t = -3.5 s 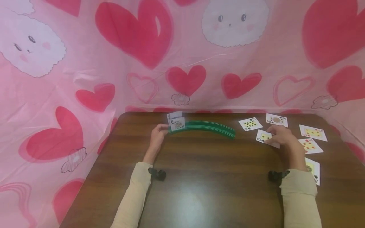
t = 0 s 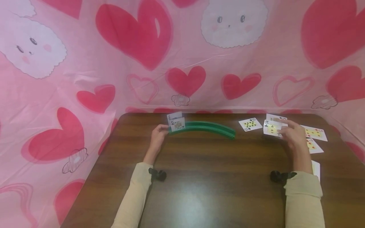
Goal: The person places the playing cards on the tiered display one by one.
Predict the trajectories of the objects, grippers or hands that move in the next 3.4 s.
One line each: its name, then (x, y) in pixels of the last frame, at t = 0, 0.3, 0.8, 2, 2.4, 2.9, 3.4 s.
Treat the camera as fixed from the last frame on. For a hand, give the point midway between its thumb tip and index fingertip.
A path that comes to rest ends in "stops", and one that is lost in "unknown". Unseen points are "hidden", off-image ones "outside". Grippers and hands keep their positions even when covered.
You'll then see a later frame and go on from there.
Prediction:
three of clubs playing card: (273, 129) (274, 128) (274, 128) (269, 121) (267, 121) stops
right hand: (282, 125) (282, 125) (283, 125) (279, 116) stops

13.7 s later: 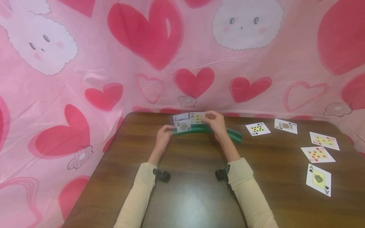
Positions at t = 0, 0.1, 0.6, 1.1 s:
right hand: (203, 115) (203, 115) (203, 116) (215, 112)

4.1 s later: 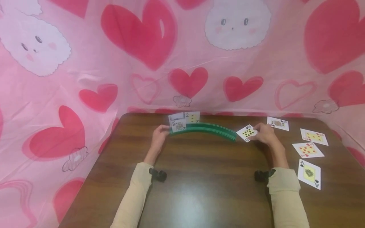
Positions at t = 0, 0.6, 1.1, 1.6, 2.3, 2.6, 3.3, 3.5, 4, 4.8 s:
ten of spades playing card: (248, 133) (249, 134) (255, 138) (255, 135) (254, 130) (255, 127) (256, 122) stops
right hand: (254, 134) (256, 132) (258, 130) (262, 127) (263, 125) (262, 124) (263, 120) stops

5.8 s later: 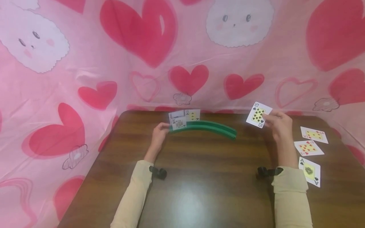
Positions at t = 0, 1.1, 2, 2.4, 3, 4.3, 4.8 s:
ten of spades playing card: (259, 115) (260, 111) (259, 109) (259, 109) (257, 108) (254, 106) (250, 106)
right hand: (267, 115) (270, 110) (269, 108) (269, 108) (268, 106) (264, 104) (260, 103)

